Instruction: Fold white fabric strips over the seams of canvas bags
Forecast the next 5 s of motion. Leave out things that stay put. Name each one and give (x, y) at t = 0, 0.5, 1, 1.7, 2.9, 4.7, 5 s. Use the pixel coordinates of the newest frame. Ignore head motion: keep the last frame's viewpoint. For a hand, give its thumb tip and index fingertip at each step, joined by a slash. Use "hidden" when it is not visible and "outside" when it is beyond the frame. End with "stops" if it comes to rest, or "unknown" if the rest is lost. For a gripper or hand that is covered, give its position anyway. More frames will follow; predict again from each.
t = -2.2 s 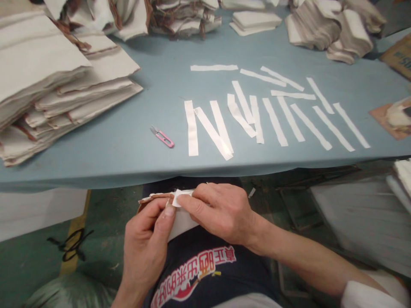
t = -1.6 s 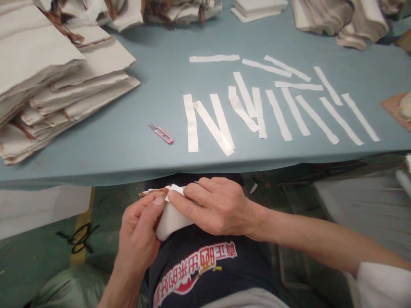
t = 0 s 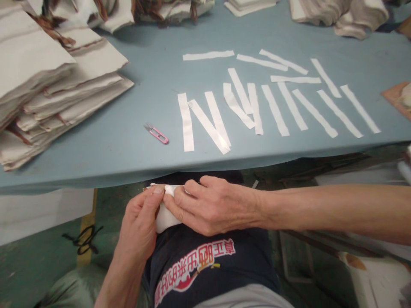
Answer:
white canvas bag with brown lining: (166, 210) (170, 204) (178, 215) (176, 232) (188, 225) (182, 245) (168, 246)
left hand: (164, 187)/(159, 203) (161, 194)/(169, 205) (160, 209)/(159, 234) (159, 220)/(154, 248) (169, 215)/(174, 206) (182, 278)/outside unknown
right hand: (175, 207)/(170, 197) (175, 207)/(173, 204) (157, 239)/(145, 193) (154, 229)/(178, 223) (185, 212)/(180, 215) (192, 250)/(197, 229) (179, 240)/(196, 214)

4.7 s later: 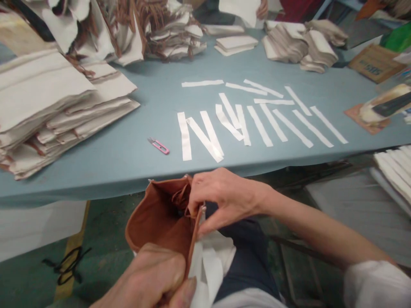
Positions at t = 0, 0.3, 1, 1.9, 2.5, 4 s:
white canvas bag with brown lining: (183, 238) (174, 229) (182, 228) (184, 217) (177, 225) (176, 214)
right hand: (192, 241)/(196, 223) (183, 223)/(196, 206) (167, 221)/(194, 205) (185, 191)/(185, 194) (178, 193)/(190, 190) (183, 185)/(193, 197)

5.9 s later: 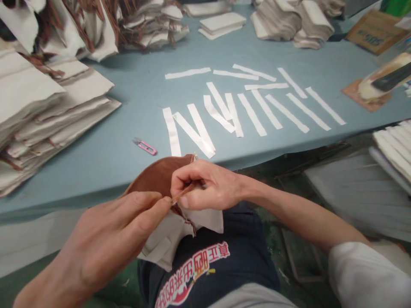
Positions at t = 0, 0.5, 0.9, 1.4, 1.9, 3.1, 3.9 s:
white canvas bag with brown lining: (175, 214) (174, 215) (168, 217) (176, 226) (158, 247) (155, 248) (178, 239)
left hand: (145, 217)/(180, 202) (165, 210)/(169, 214) (163, 214)/(156, 232) (142, 214)/(148, 236) (152, 222)/(141, 241) (85, 235)/(96, 249) (145, 207)/(149, 220)
right hand: (182, 204)/(183, 205) (185, 202)/(181, 204) (174, 212)/(180, 213) (161, 217)/(173, 212) (162, 228)/(169, 229) (149, 260)/(174, 211) (152, 218)/(166, 215)

